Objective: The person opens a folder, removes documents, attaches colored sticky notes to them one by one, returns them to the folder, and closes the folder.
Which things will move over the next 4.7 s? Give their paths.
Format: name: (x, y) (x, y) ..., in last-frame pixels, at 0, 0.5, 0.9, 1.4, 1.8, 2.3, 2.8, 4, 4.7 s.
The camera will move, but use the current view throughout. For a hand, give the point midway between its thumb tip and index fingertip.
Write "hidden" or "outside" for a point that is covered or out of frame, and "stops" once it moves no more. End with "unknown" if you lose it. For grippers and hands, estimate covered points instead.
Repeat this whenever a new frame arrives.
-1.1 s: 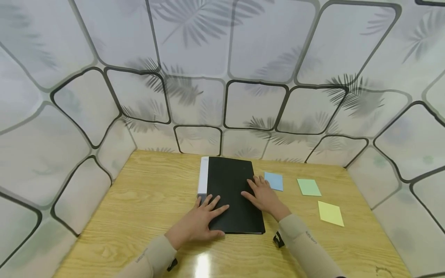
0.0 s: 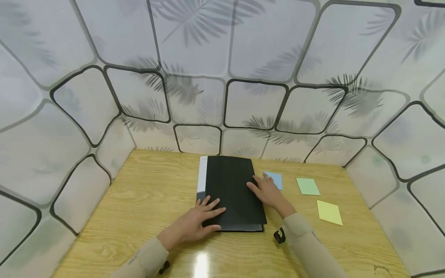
black folder: (229, 192) (228, 187) (223, 184) (213, 183) (204, 183) (195, 188) (193, 191) (191, 193) (190, 194)
left hand: (223, 218) (215, 216) (209, 216) (199, 217) (194, 216) (189, 216) (186, 216) (176, 223) (166, 225)
right hand: (251, 179) (250, 163) (243, 155) (225, 148) (211, 144) (202, 144) (233, 164) (243, 190) unknown

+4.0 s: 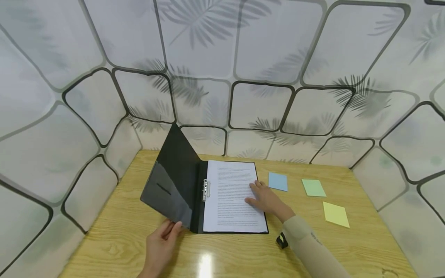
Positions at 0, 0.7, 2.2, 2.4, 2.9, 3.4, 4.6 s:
left hand: (181, 222) (172, 224) (135, 219) (131, 216) (163, 199) (201, 189) (206, 187)

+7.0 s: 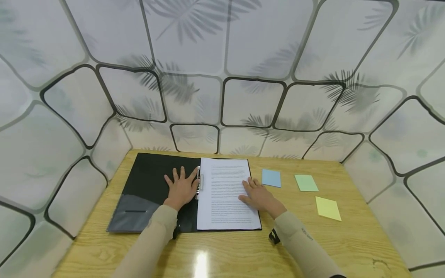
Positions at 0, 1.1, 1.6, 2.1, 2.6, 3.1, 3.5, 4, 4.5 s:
left hand: (198, 173) (198, 178) (199, 181) stops
right hand: (242, 188) (242, 188) (262, 174) (267, 177) (257, 177) (248, 184) (249, 184) (214, 204) (198, 222)

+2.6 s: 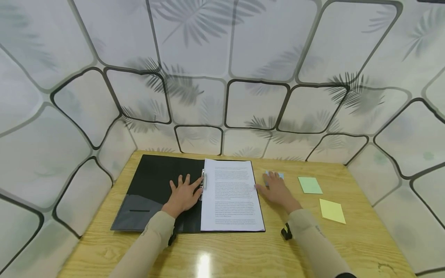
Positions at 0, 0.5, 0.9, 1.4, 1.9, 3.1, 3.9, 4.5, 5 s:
black folder: (193, 193) (193, 193) (193, 193) (193, 193) (193, 193) (190, 193) (183, 192) (151, 192) (133, 192)
stack of printed white documents: (231, 195) (233, 195) (233, 195) (233, 194) (235, 195) (252, 196) (246, 196) stops
left hand: (202, 183) (202, 183) (201, 183) (201, 184) (201, 184) (134, 187) (132, 171) (98, 161) (91, 159)
right hand: (261, 179) (251, 185) (252, 185) (218, 205) (202, 223) (220, 221) (215, 224) stops

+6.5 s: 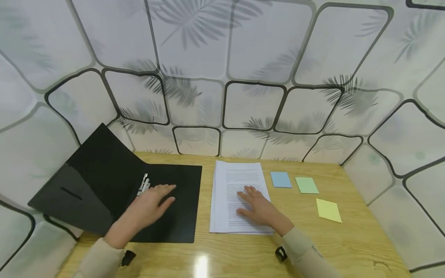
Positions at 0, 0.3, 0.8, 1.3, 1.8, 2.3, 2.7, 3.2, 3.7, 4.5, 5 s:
blue sticky note pad: (281, 179) (281, 179) (281, 179) (281, 179) (280, 180) (278, 180) (276, 180) (268, 183) (239, 196) (222, 200) (220, 205)
left hand: (175, 192) (209, 205) (216, 209) (216, 213) (216, 213) (216, 213) (216, 213) (216, 211) (226, 198) (215, 191) (214, 196)
right hand: (238, 201) (250, 195) (250, 198) (260, 185) (274, 179) (276, 180) (274, 177) (266, 180) (237, 194) (224, 206) (224, 209)

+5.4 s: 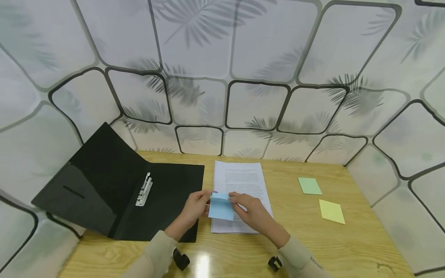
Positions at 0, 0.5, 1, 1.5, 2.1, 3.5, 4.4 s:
blue sticky note pad: (222, 208) (225, 210) (228, 210) (215, 213) (153, 247) (124, 260) (124, 260)
single blue sticky note: (222, 198) (226, 194) (230, 187) (238, 180) (244, 184) (244, 185) (235, 189)
left hand: (215, 193) (217, 198) (219, 200) (206, 202) (150, 233) (124, 238) (210, 193)
right hand: (230, 203) (234, 197) (240, 194) (245, 186) (251, 191) (250, 191) (242, 193)

